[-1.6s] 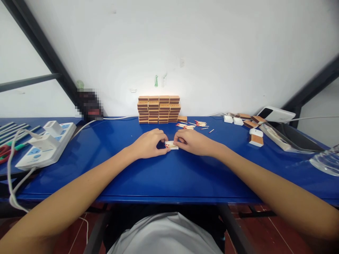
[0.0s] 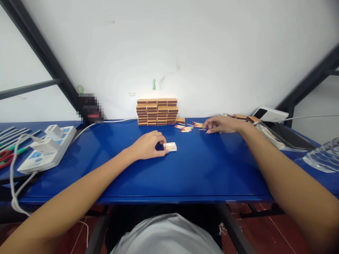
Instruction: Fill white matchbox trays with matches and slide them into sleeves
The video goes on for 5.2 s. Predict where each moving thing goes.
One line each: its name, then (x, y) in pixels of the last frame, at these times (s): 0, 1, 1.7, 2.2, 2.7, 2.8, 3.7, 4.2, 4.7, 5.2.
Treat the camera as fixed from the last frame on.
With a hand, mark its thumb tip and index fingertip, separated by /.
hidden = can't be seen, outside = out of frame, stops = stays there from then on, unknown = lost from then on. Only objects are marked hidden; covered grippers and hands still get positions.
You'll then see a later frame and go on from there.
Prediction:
red-tipped wooden match: (208, 131) (171, 146) hidden hidden hidden hidden hidden hidden hidden hidden
red-tipped wooden match: hidden hidden hidden (185, 131) (184, 131) (185, 132) (179, 136) (171, 146) hidden hidden
right hand: (205, 133)/(204, 131) (173, 145)/(175, 148) (189, 132)/(190, 134) (187, 131)/(188, 133) (185, 131)/(188, 133) (186, 131)/(188, 133) (180, 135)/(183, 138) (180, 135)/(181, 137) (188, 131)/(190, 133) (186, 131)/(189, 134)

